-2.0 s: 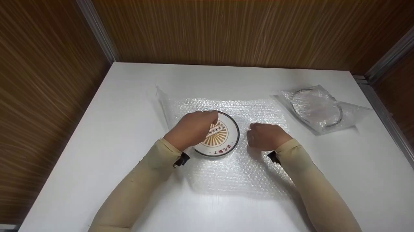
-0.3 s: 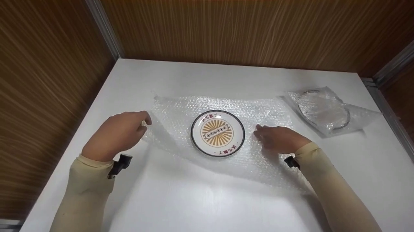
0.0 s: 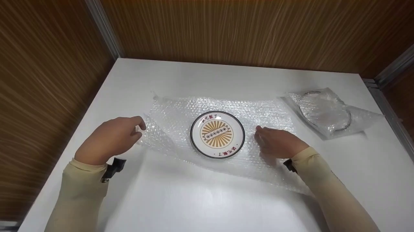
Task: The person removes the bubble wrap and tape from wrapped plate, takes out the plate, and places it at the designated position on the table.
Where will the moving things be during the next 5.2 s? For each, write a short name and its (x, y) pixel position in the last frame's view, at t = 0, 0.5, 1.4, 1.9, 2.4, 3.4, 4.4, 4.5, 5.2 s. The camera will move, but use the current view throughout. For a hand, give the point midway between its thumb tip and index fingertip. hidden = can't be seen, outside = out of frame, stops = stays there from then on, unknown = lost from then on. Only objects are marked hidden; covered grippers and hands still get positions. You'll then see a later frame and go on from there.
left hand: (144, 131) (138, 157) (174, 136) (201, 121) (200, 124) (197, 128) (198, 124) stops
right hand: (263, 140) (264, 139) (268, 142) (262, 140) (269, 143) (272, 141) (265, 136) (265, 137) (264, 144)

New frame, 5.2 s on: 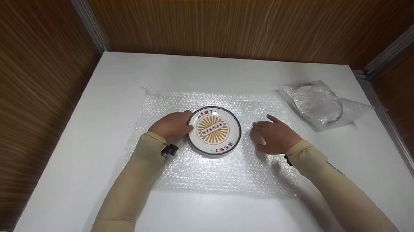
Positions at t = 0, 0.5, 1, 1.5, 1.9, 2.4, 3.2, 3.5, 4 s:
right hand: (260, 138) (258, 136) (243, 126) (240, 130) (241, 131) (241, 131) (244, 127) (244, 128) unknown

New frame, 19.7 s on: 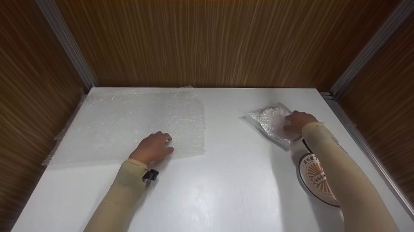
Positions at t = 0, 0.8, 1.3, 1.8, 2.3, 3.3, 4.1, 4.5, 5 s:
bubble-wrapped plate: (278, 125) (255, 133) (247, 142) (240, 155) (230, 171) (223, 179) (222, 179) stops
left hand: (175, 143) (175, 148) (176, 147) (176, 146) (177, 147) (220, 168) (221, 173) (229, 170) (232, 168)
right hand: (288, 122) (264, 135) (261, 145) (257, 158) (247, 176) (246, 164) (238, 166) (235, 165) (236, 162)

